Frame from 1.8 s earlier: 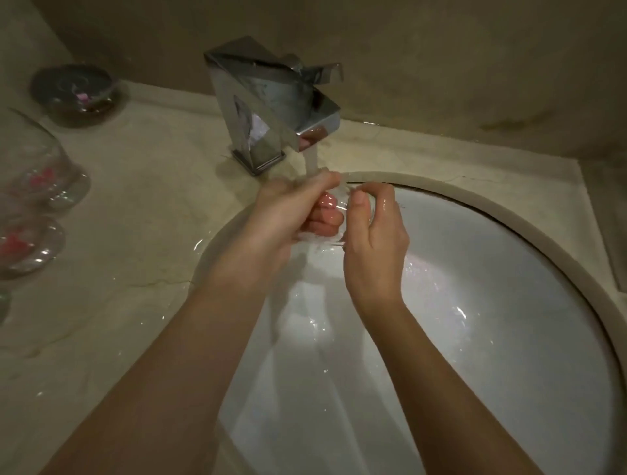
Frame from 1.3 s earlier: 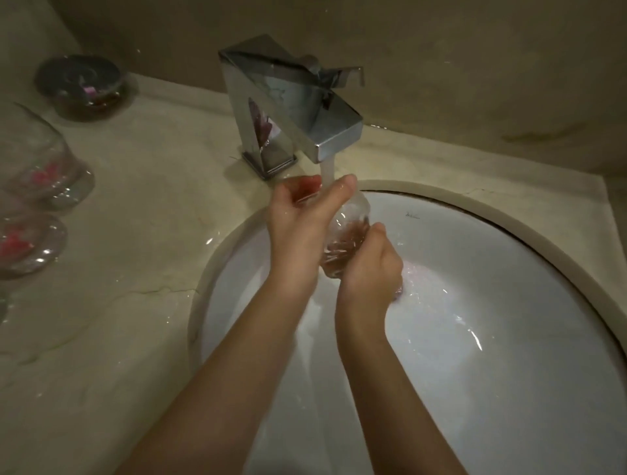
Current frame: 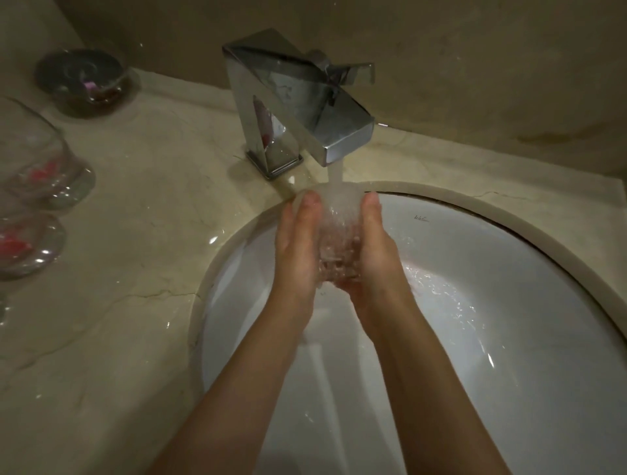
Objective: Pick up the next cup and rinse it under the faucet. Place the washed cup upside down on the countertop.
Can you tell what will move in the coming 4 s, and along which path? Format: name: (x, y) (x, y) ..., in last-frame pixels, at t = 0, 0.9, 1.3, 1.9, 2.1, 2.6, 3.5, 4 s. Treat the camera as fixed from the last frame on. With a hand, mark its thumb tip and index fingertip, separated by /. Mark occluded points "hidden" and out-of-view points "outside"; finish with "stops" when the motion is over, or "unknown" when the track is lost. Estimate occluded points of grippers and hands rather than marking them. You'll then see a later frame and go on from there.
clear glass cup: (338, 235) (338, 227) (338, 233) (327, 238) (323, 252) (304, 292) (285, 413) outside
left hand: (328, 186)/(324, 192) (336, 197)/(325, 186) (356, 209)/(333, 204) (364, 241)/(315, 197) (359, 260)/(314, 207) (340, 294)/(296, 245) (320, 338)/(308, 370) outside/(422, 444)
right hand: (367, 185)/(322, 213) (333, 192)/(342, 223) (355, 206)/(335, 228) (379, 25)/(367, 44) (375, 41)/(361, 56) (366, 148)/(361, 134) (296, 324)/(298, 370) outside/(468, 455)

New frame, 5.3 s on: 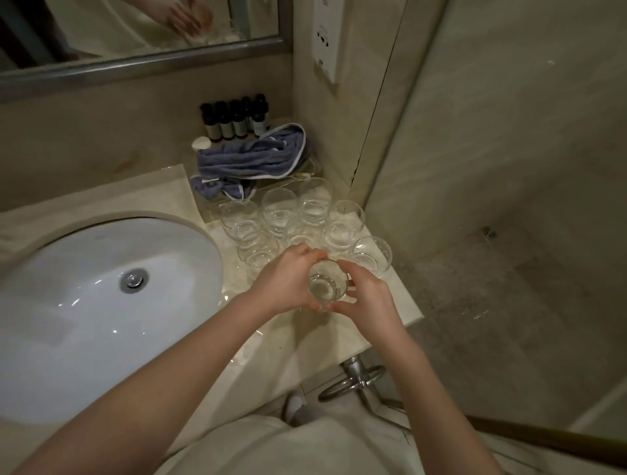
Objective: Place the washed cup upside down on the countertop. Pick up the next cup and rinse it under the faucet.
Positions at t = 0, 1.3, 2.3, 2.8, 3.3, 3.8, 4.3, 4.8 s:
clear glass cup: (327, 282) (332, 269) (329, 273) (321, 281) (264, 304) hidden hidden hidden
left hand: (325, 309)/(327, 256) (327, 294)/(321, 248) (332, 298)/(319, 247) (308, 297)/(303, 254) (31, 366)/(37, 313) outside outside outside
right hand: (324, 308)/(331, 262) (331, 291)/(334, 245) (333, 297)/(331, 249) (334, 292)/(334, 254) (96, 329)/(66, 295) outside outside outside

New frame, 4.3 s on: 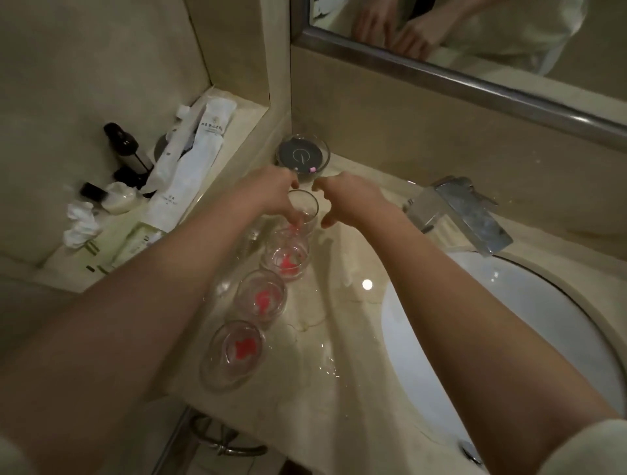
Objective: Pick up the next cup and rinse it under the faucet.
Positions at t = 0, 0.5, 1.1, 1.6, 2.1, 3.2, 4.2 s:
clear glass cup: (299, 213) (306, 206) (368, 252) (454, 302) (461, 317) (457, 284) (473, 270)
left hand: (303, 226)/(297, 184) (311, 233)/(309, 201) (389, 258)/(380, 215) (498, 316)/(466, 272) (496, 324)/(465, 287) (488, 286)/(452, 257) (494, 274)/(491, 265)
right hand: (326, 222)/(315, 186) (316, 221)/(302, 193) (394, 246)/(400, 224) (482, 294)/(480, 282) (508, 227)/(499, 225) (495, 206)/(487, 214) (500, 265)/(488, 265)

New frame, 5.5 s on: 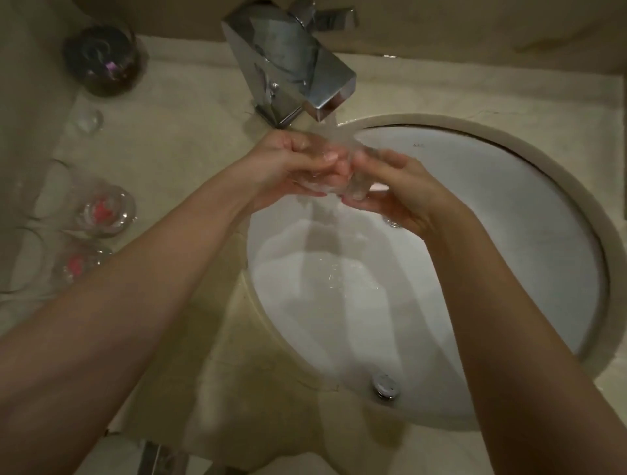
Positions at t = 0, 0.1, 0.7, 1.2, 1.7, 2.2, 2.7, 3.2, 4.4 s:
clear glass cup: (338, 168) (341, 168) (349, 166) (347, 169) (331, 192) (331, 186) (338, 171) (338, 173) (315, 196)
left hand: (340, 165)/(349, 163) (342, 170)/(351, 164) (352, 156)/(353, 158) (361, 121)/(344, 110) (342, 144)/(333, 148) (332, 147)/(344, 161) (331, 140)/(342, 150) (346, 143)/(344, 152) (339, 170)/(319, 159)
right hand: (350, 156)/(346, 159) (359, 143)/(344, 171) (356, 160)/(365, 141) (375, 147)/(334, 156) (350, 152)/(333, 168) (332, 152)/(330, 164) (349, 138)/(337, 159) (349, 145)/(336, 165) outside

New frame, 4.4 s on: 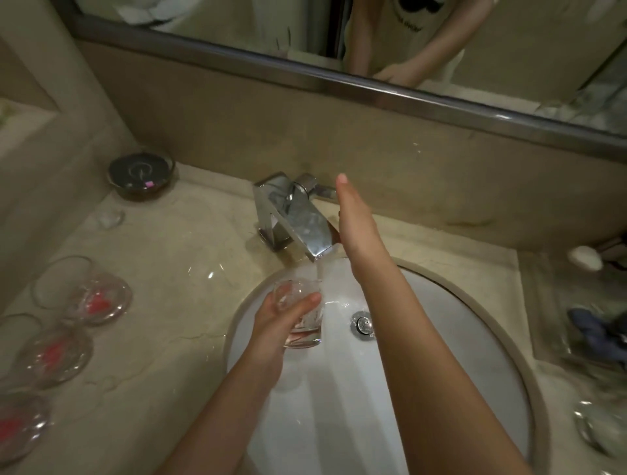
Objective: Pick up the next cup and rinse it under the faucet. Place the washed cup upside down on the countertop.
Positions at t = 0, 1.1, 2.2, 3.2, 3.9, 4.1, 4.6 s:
clear glass cup: (300, 313) (287, 422) outside outside outside outside outside
left hand: (323, 298)/(305, 280) (321, 357)/(306, 397) outside outside outside outside outside
right hand: (340, 175)/(340, 176) (303, 345)/(317, 368) outside outside outside outside outside

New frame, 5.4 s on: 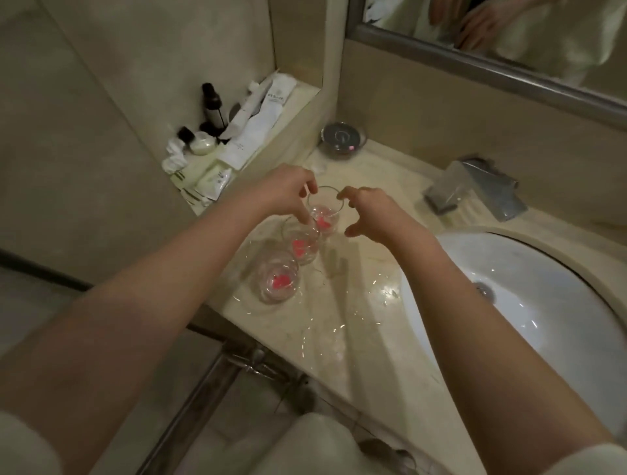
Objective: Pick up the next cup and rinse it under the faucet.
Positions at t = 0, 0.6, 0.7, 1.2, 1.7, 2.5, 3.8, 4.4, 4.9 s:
clear glass cup: (324, 211) (328, 206) (329, 206) (403, 236) (457, 247) (487, 240) (503, 247) (497, 243) (495, 246)
left hand: (308, 223)/(313, 193) (329, 230)/(327, 187) (330, 231)/(328, 189) (413, 253)/(412, 212) (471, 268)/(458, 229) (504, 262)/(485, 229) (506, 239)/(523, 237) (506, 232)/(509, 234) (499, 233)/(505, 239)
right hand: (346, 234)/(339, 193) (333, 221)/(330, 184) (335, 220)/(332, 186) (413, 240)/(422, 208) (527, 184)/(525, 177) (517, 179)/(510, 177) (509, 237)/(487, 243) (501, 235)/(489, 233) (498, 242)/(487, 239)

